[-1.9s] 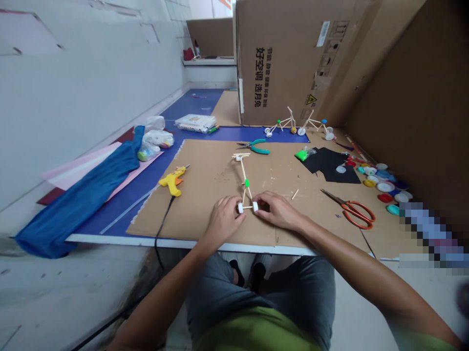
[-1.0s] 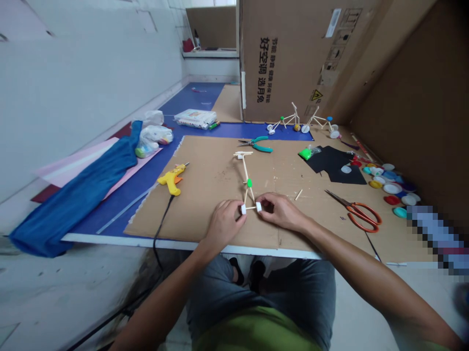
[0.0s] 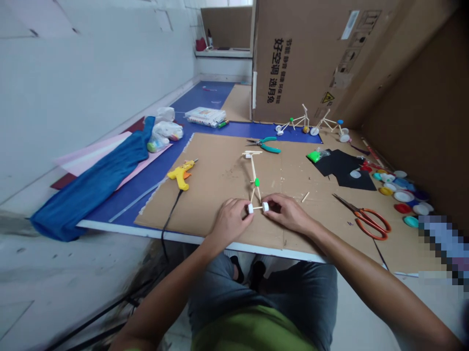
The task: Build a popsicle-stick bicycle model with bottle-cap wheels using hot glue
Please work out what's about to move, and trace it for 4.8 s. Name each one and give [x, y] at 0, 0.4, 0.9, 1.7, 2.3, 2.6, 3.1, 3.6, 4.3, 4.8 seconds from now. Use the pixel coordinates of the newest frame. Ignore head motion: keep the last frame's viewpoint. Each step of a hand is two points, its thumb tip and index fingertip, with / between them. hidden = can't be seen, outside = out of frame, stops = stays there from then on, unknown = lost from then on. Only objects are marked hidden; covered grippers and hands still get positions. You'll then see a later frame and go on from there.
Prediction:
left hand: [248, 213]/[250, 207] [247, 213]/[249, 207] [247, 213]/[248, 204] [255, 211]/[257, 211] [256, 212]/[256, 215] stops
right hand: [267, 212]/[262, 205] [266, 212]/[263, 205] [264, 215]/[260, 207] [264, 215]/[262, 207] [263, 217]/[259, 208] [262, 217]/[259, 209] [260, 217]/[257, 209] [258, 220]/[255, 210] [258, 221]/[253, 211] [259, 225]/[255, 210]

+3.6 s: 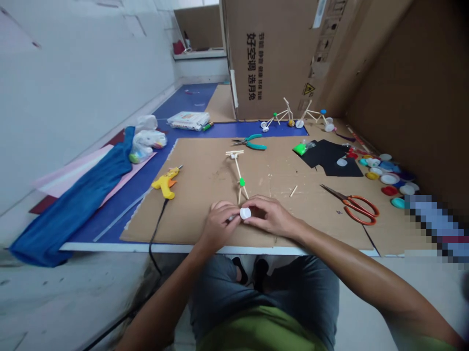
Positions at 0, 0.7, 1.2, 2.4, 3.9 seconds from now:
wooden axle with two white bottle-cap wheels: [240, 215] [240, 216] [239, 215] [137, 249] [180, 215]
yellow hot glue gun: [165, 181] [165, 181] [165, 181] [168, 180] [219, 202]
left hand: [240, 214]/[244, 214] [241, 215]/[243, 217] [239, 214]/[243, 215] [138, 247]/[142, 246] [187, 218]/[186, 214]
right hand: [245, 221]/[241, 211] [245, 222]/[239, 212] [245, 225]/[240, 211] [166, 192]/[175, 178] [212, 219]/[219, 221]

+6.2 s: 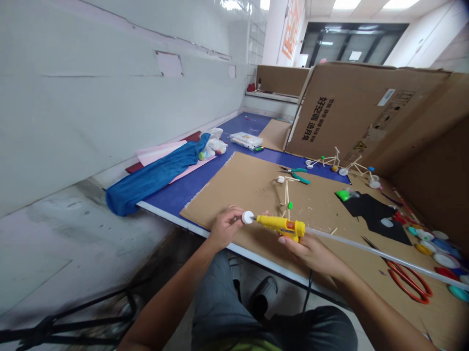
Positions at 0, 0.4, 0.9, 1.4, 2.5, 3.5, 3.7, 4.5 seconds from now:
wooden axle with two white bottle-cap wheels: [244, 218] [244, 219] [243, 219] [244, 219] [244, 221] [276, 204] [294, 192] [290, 179]
yellow hot glue gun: [284, 226] [284, 227] [282, 227] [283, 226] [281, 229] [318, 220] [339, 211] [328, 180]
left hand: [247, 219]/[247, 220] [247, 220]/[247, 221] [247, 220]/[247, 222] [247, 220]/[247, 222] [247, 221]/[249, 222] [281, 209]/[275, 206] [298, 196]/[291, 193] [295, 179]/[284, 167]
right hand: [279, 239]/[281, 248] [279, 239]/[280, 248] [278, 240]/[281, 251] [278, 240]/[275, 245] [278, 242]/[270, 242] [305, 233]/[299, 234] [324, 222]/[315, 222] [309, 189]/[309, 188]

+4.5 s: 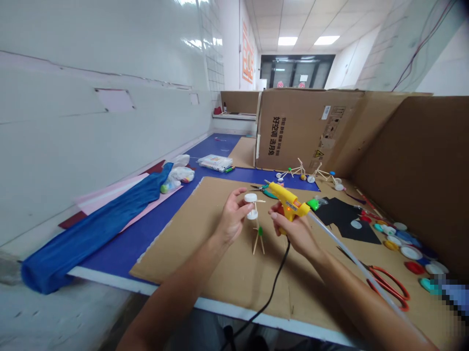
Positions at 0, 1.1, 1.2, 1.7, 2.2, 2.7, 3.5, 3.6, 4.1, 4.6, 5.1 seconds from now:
wooden axle with two white bottle-cap wheels: [251, 206] [261, 210] [260, 211] [254, 205] [266, 215] stops
left hand: [255, 205]/[245, 192] [257, 214]/[262, 210] [258, 215]/[262, 214] [252, 208]/[255, 210] [264, 218]/[264, 222] [264, 219]/[264, 225] stops
right hand: [271, 214]/[273, 211] [265, 214]/[269, 214] [264, 216]/[268, 214] [275, 214]/[275, 209] [267, 220]/[271, 208] stops

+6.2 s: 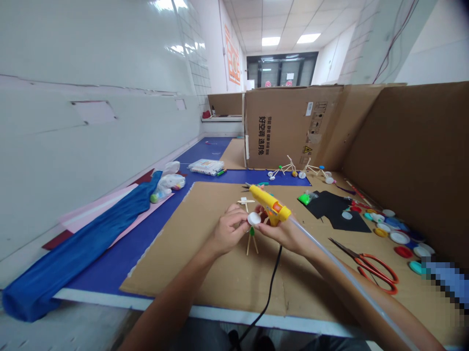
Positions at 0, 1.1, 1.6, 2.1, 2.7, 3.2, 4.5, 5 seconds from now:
wooden axle with two white bottle-cap wheels: [254, 219] [235, 205] [235, 203] [235, 205] [235, 205] [236, 204] [247, 218] [254, 220]
yellow hot glue gun: [270, 205] [269, 219] [266, 224] [269, 224] [264, 227] [270, 221] [276, 206] [276, 207]
left hand: [252, 222]/[254, 228] [237, 207]/[237, 209] [237, 207]/[238, 211] [236, 207]/[238, 211] [236, 207]/[236, 212] [239, 208]/[238, 211] [245, 217]/[250, 214] [249, 222]/[248, 215]
right hand: [255, 224]/[254, 212] [259, 228]/[261, 230] [261, 229]/[260, 234] [262, 232]/[263, 234] [262, 230]/[264, 235] [261, 229]/[265, 232] [256, 222]/[262, 213] [254, 223]/[257, 211]

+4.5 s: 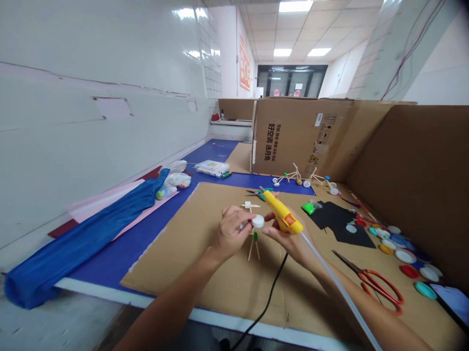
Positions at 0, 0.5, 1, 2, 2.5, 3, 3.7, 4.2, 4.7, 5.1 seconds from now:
left hand: [251, 221]/[256, 219] [254, 227]/[253, 220] [255, 229]/[254, 221] [254, 229]/[250, 222] [254, 230]/[252, 221] [253, 228]/[257, 222] [253, 228]/[256, 221] [255, 228]/[257, 220] [259, 227]/[257, 219] [262, 222]/[254, 218]
right hand: [263, 228]/[269, 219] [261, 229]/[264, 217] [260, 229]/[260, 219] [260, 230]/[260, 220] [260, 230]/[260, 219] [260, 229]/[259, 218] [260, 229]/[259, 215] [260, 228]/[259, 213] [261, 225]/[260, 218] [261, 221]/[261, 219]

